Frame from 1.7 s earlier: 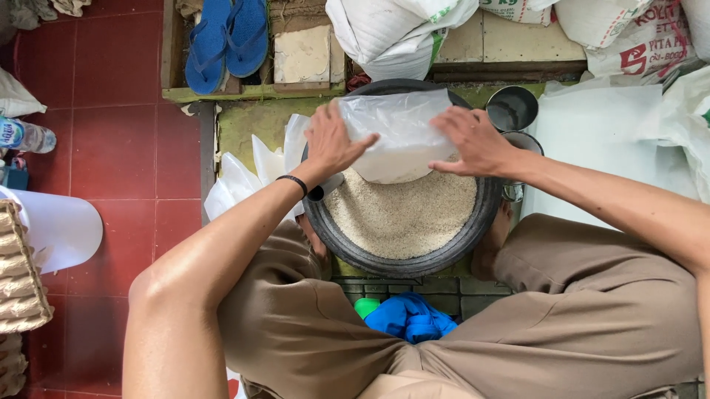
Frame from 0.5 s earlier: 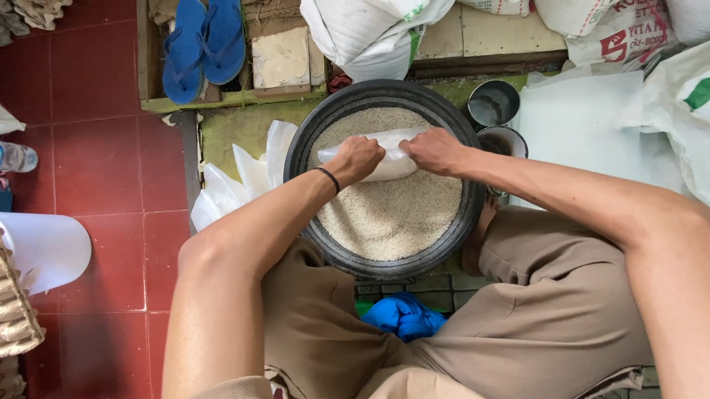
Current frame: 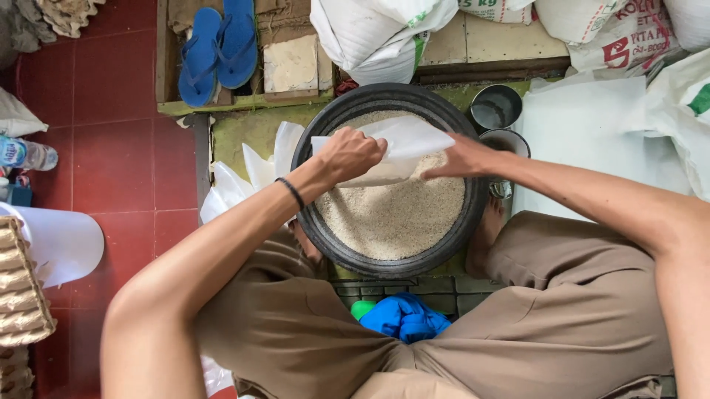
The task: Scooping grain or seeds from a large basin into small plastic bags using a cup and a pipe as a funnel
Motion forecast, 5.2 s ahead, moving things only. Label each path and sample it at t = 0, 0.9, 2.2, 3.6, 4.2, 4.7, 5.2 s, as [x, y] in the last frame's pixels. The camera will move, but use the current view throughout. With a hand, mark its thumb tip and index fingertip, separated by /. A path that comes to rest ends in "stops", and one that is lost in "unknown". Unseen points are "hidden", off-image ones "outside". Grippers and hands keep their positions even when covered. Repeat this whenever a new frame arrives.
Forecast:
clear plastic bag of rice: [395, 153] [386, 139] [379, 150] [356, 149] [354, 145] [368, 151] [361, 151]
left hand: [366, 148]/[369, 146] [340, 142]/[348, 147] [336, 144]/[346, 149] [349, 89]/[334, 132] [341, 88]/[325, 131] [372, 105]/[359, 138] [368, 113]/[356, 136]
right hand: [424, 177]/[423, 144] [391, 177]/[392, 139] [395, 140]/[387, 153] [388, 127]/[346, 156] [394, 125]/[362, 173] [394, 116]/[357, 137] [392, 143]/[363, 198]

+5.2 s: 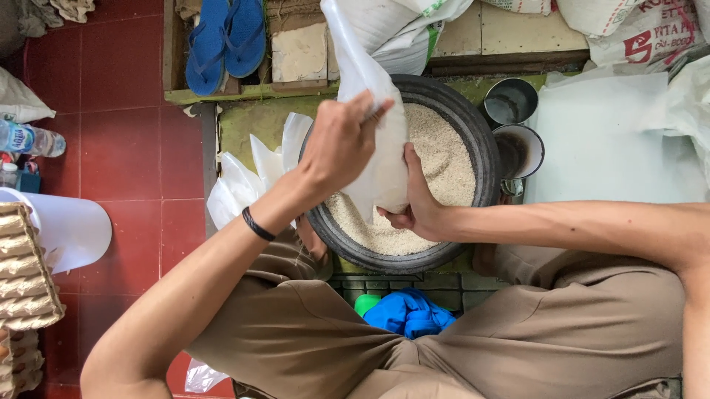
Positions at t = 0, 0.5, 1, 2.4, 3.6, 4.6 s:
clear plastic bag of rice: [377, 144] [396, 99] [409, 93] [415, 122] [345, 130] [163, 234]
left hand: [387, 105]/[373, 129] [397, 127]/[413, 120] [409, 132]/[408, 124] [408, 161]/[420, 158] [320, 69]/[319, 91] [105, 212]/[121, 247]
right hand: [410, 137]/[377, 193] [453, 85]/[395, 102] [457, 52]/[423, 57] [431, 63]/[399, 98] [394, 139]/[365, 167] [416, 128]/[413, 141]

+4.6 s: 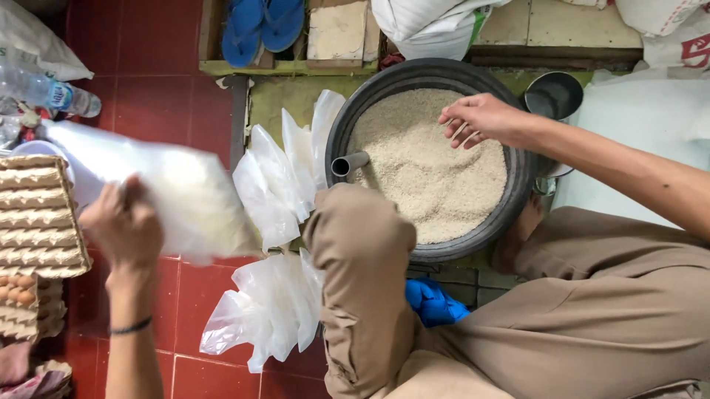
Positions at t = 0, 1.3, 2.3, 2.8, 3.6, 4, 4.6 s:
clear plastic bag of rice: [183, 199] [249, 218] [246, 214] stops
metal measuring cup: [552, 96] [541, 94] [543, 91] [520, 32] [446, 100] [453, 128] [436, 102]
left hand: [130, 173]/[143, 209] [261, 219]/[262, 219] [362, 145]/[359, 116] [417, 148]/[406, 122] [417, 143]/[396, 124] [430, 158]/[420, 148] [412, 139]/[401, 124]
right hand: [446, 112]/[440, 125] [532, 100]/[540, 110] [561, 85]/[561, 81] [526, 50]/[520, 46] [447, 134]/[447, 123] [447, 149]/[462, 151] [442, 137]/[448, 132]

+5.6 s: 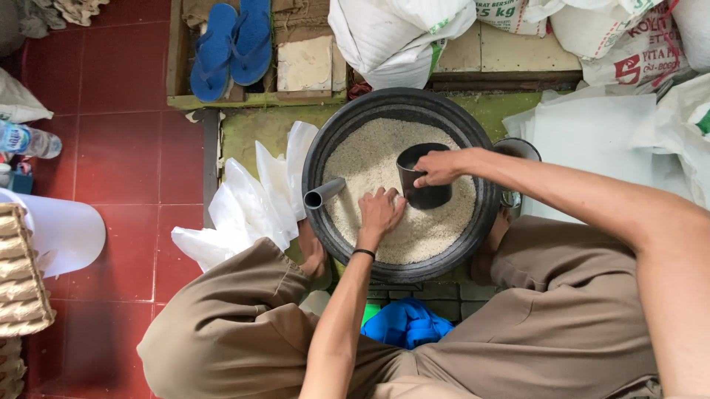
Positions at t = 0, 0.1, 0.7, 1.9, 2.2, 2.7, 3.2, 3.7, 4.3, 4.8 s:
metal measuring cup: [424, 175] [425, 175] [392, 144] stops
green and white patterned mug: [517, 153] [517, 153] [517, 153] [517, 153] [512, 166] [518, 157] [516, 73] [463, 172] [445, 162] [445, 176]
left hand: [403, 198]/[395, 194] [403, 200]/[396, 197] [366, 200]/[349, 195] [391, 202]/[391, 212] [391, 203]/[392, 212] [389, 203]/[393, 212] [399, 206]/[394, 207] [393, 207]/[373, 197] [388, 209]/[374, 200] [358, 217]/[359, 208]
right hand: [414, 176]/[423, 169] [412, 172]/[421, 165] [418, 162]/[409, 156] [528, 165]/[535, 184] [511, 174]/[519, 188] [515, 136]/[519, 144] [501, 90]/[514, 95] [437, 209]/[436, 195] [449, 200]/[466, 180] [437, 209]/[461, 206]

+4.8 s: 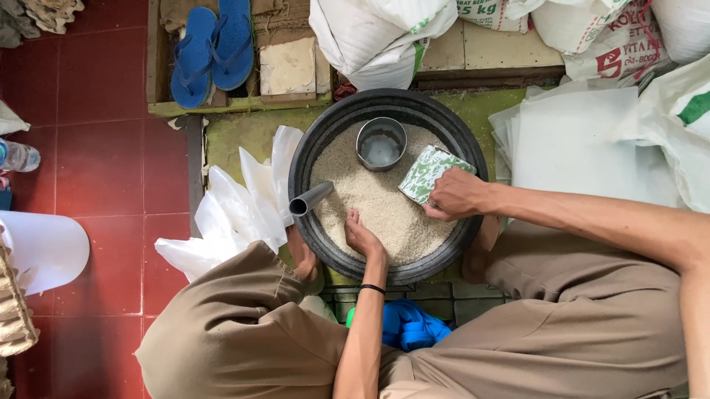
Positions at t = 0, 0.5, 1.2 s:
green and white patterned mug: [433, 176] [418, 199] [423, 185]
left hand: [350, 218]/[351, 209] [360, 212]/[366, 203] [364, 211]/[373, 202]
right hand: [429, 206]/[453, 203] [412, 219]/[431, 226] [413, 215]/[419, 203]

